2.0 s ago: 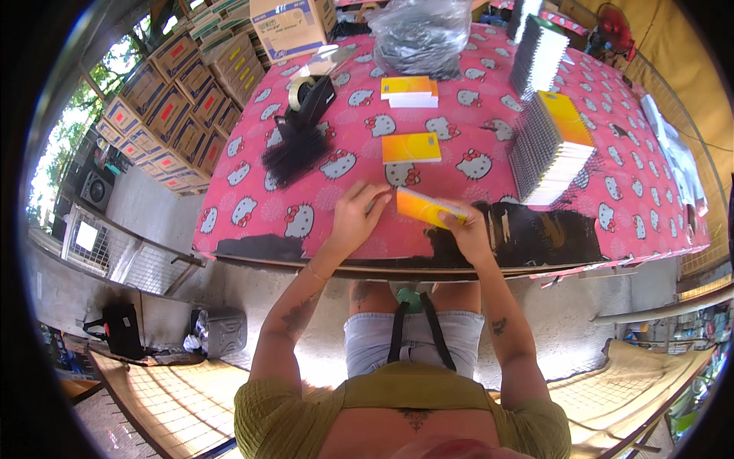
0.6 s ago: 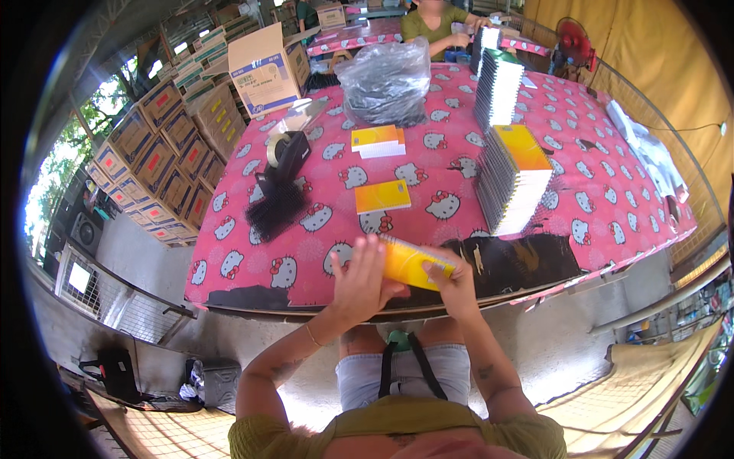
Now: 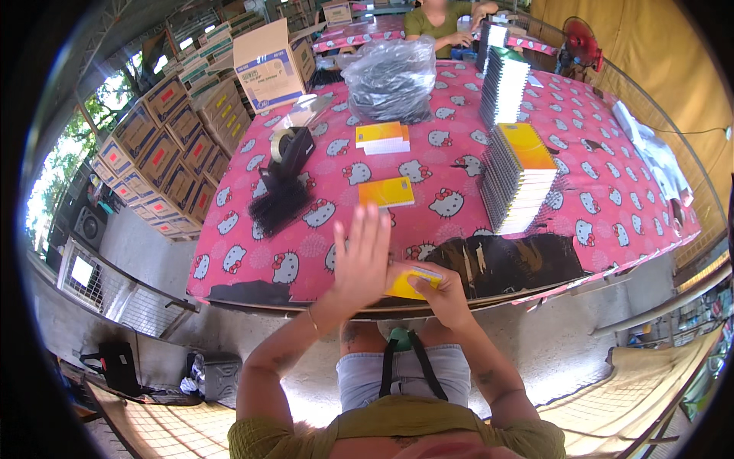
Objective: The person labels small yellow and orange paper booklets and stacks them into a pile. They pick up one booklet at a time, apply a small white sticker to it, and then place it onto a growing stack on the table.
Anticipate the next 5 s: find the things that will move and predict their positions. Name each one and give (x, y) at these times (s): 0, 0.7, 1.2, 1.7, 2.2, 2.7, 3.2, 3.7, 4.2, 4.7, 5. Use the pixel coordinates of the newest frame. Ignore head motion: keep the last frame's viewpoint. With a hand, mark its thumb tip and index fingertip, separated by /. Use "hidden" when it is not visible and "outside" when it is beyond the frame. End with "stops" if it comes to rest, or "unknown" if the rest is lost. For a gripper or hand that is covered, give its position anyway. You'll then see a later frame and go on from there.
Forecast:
yellow and orange booklet: (407, 280) (400, 265) (405, 272) (393, 266) (403, 268) (406, 270) (512, 98) (530, 145) stops
yellow and orange booklet: (387, 192) (387, 192) (387, 192) (387, 192) (387, 192) (387, 192) (387, 192) (387, 192) (407, 206) (407, 256) (405, 255)
left hand: (412, 282)/(390, 234) (420, 304)/(404, 259) (403, 280)/(407, 250) (421, 302)/(416, 266) (410, 266)/(407, 260) (409, 269)/(408, 262) (491, 121)/(502, 109) (496, 148)/(508, 138) (393, 212)/(399, 196) (296, 210)/(295, 200) (330, 222)/(330, 213)
right hand: (416, 276)/(410, 260) (410, 268)/(405, 254) (406, 277)/(401, 265) (408, 273)/(403, 261) (430, 268)/(425, 257) (425, 269)/(432, 262) (552, 167)/(563, 146) (559, 174)/(566, 152) (465, 236)/(473, 212) (416, 254)/(420, 241) (415, 254)/(415, 243)

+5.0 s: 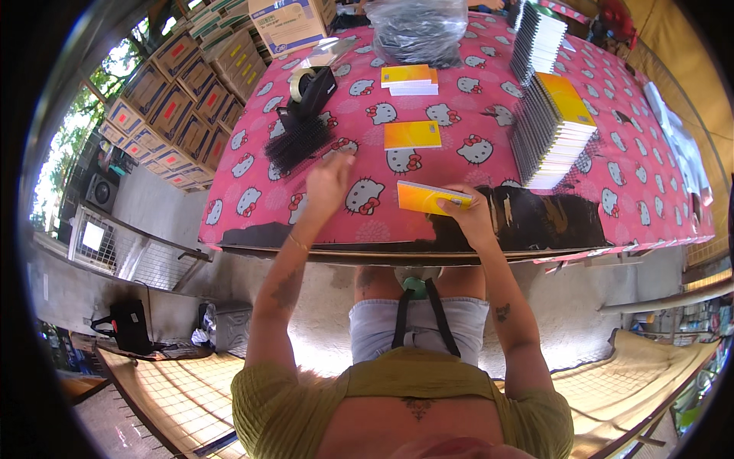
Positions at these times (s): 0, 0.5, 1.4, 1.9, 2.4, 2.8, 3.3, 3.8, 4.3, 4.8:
yellow and orange booklet: (435, 199) (435, 198) (444, 210) (443, 209) (447, 211) (441, 208) (426, 211) (428, 211) (424, 209) (433, 214)
left hand: (354, 162)/(354, 152) (388, 187)/(387, 178) (414, 198)/(416, 174) (418, 201)/(409, 170) (436, 223)/(420, 176) (440, 230)/(431, 185) (437, 250)/(428, 208) (449, 241)/(434, 193) (451, 242)/(441, 194) (443, 218)/(442, 192)
right hand: (442, 201)/(442, 190) (442, 200)/(441, 192) (447, 212)/(447, 202) (448, 210)/(448, 199) (447, 210)/(448, 200) (439, 215)/(443, 202) (436, 221)/(432, 208) stops

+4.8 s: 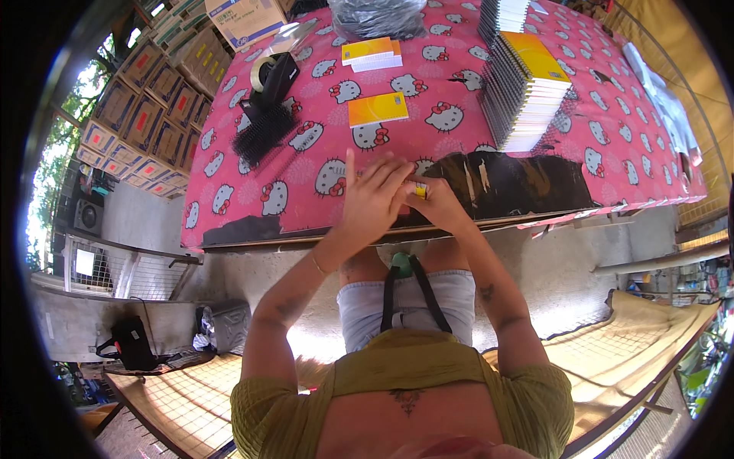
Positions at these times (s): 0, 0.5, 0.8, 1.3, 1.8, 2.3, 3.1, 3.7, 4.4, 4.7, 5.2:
yellow and orange booklet: (401, 188) (401, 196) (399, 157) (535, 53) stops
yellow and orange booklet: (377, 109) (377, 109) (377, 109) (385, 108) (407, 180) (396, 172) (397, 171) (398, 175) (406, 181) (402, 190) (407, 190)
left hand: (412, 191)/(408, 165) (406, 191)/(406, 176) (401, 165)/(400, 148) (388, 91)/(384, 74) (416, 197)/(406, 153) (308, 147)/(301, 133) (345, 166)/(344, 156) (356, 172)/(356, 158) (382, 174)/(370, 142) (391, 177)/(368, 132) (409, 219)/(392, 165)
right hand: (405, 197)/(403, 184) (429, 187)/(430, 183) (426, 168)/(440, 140) (549, 53)/(553, 37) (441, 216)/(438, 176) (416, 180)/(409, 167) (404, 170)/(400, 162) (405, 174)/(403, 167) (412, 180)/(413, 169) stops

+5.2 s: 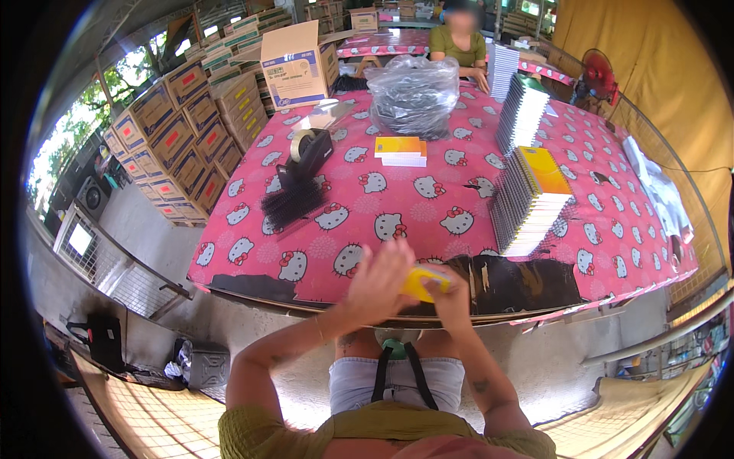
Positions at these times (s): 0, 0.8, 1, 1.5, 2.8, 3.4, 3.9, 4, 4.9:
yellow and orange booklet: (415, 282) (399, 275) (399, 279) (409, 279) (544, 168) stops
yellow and orange booklet: (397, 145) (397, 145) (397, 145) (397, 145) (397, 145) (403, 149) (391, 159) (395, 173) (399, 222)
small pile of yellow booklets: (403, 156) (403, 156) (403, 156) (403, 156) (403, 156) (406, 160) (389, 169) (395, 183) (389, 204)
left hand: (416, 308)/(409, 260) (423, 326)/(416, 284) (425, 306)/(415, 267) (419, 276)/(421, 267) (519, 175)/(534, 164) (382, 143)/(376, 148) (381, 149)/(383, 149) (383, 158)/(387, 157) (384, 232)/(393, 216)
right hand: (422, 279)/(422, 267) (411, 281)/(408, 267) (410, 285)/(408, 272) (434, 277)/(431, 267) (557, 199)/(567, 180) (409, 172)/(434, 165) (416, 179)/(417, 173) (421, 186)/(422, 178) (418, 243)/(434, 218)

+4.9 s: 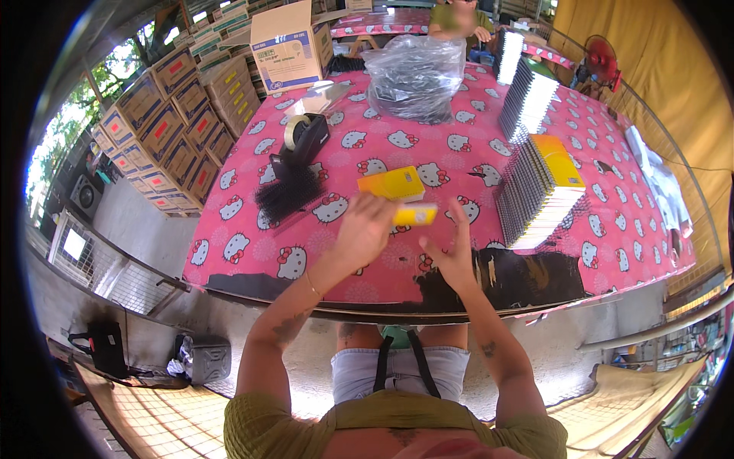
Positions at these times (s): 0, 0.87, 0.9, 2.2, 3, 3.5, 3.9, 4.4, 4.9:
yellow and orange booklet: (404, 215) (414, 264) (415, 263) (419, 266) (430, 266) (424, 274) (414, 283) (401, 272) (404, 271)
left hand: (388, 225)/(397, 207) (334, 230)/(336, 222) (345, 237)/(348, 228) (369, 250)/(362, 252) (403, 279)/(395, 243) (417, 283)/(408, 237) (421, 294)/(408, 248) (424, 303)/(414, 261) (424, 297)/(417, 260)
right hand: (423, 236)/(441, 209) (422, 267)/(419, 257) (422, 266)/(419, 257) (426, 270)/(420, 259) (428, 268)/(426, 257) (424, 276)/(419, 264) (414, 279)/(408, 265) (410, 277)/(404, 262) (408, 277)/(408, 262)

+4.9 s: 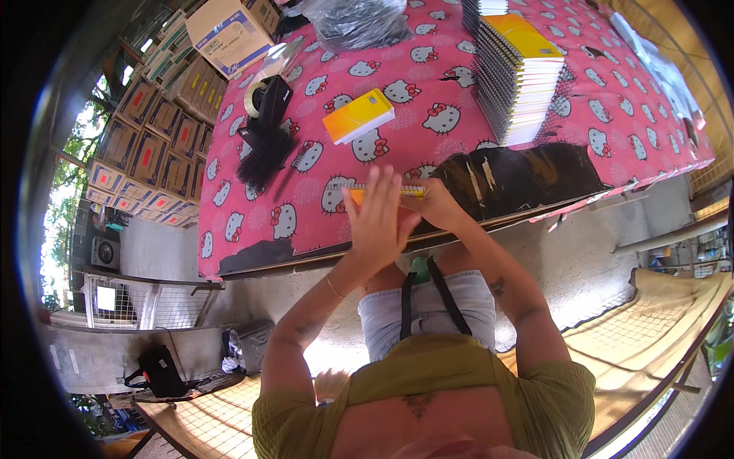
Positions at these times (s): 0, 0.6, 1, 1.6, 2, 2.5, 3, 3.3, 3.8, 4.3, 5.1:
yellow and orange booklet: (387, 194) (399, 199) (400, 197) (527, 13) (524, 35) stops
yellow and orange booklet: (357, 115) (357, 115) (357, 115) (357, 115) (357, 115) (357, 114) (385, 182) (402, 178) (395, 183) stops
black spiral binding coil: (287, 177) (287, 177) (287, 177) (287, 177) (287, 177) (287, 177) (287, 177) (287, 177) (293, 163) (337, 184) (346, 176)
left hand: (417, 218)/(397, 180) (403, 196)/(401, 184) (404, 203)/(403, 187) outside (497, 12)/outside (360, 141)/(367, 125) (377, 182)/(375, 160) (328, 168)/(319, 149) (308, 160)/(305, 149) (347, 183)/(346, 174) (353, 175)/(351, 166)
right hand: (399, 201)/(396, 186) (427, 192)/(423, 185) (422, 187)/(426, 175) (543, 22)/(537, 6) (538, 39)/(540, 28) (440, 136)/(433, 97) (408, 177)/(409, 159) (418, 178)/(418, 172) (408, 185)/(401, 172) stops

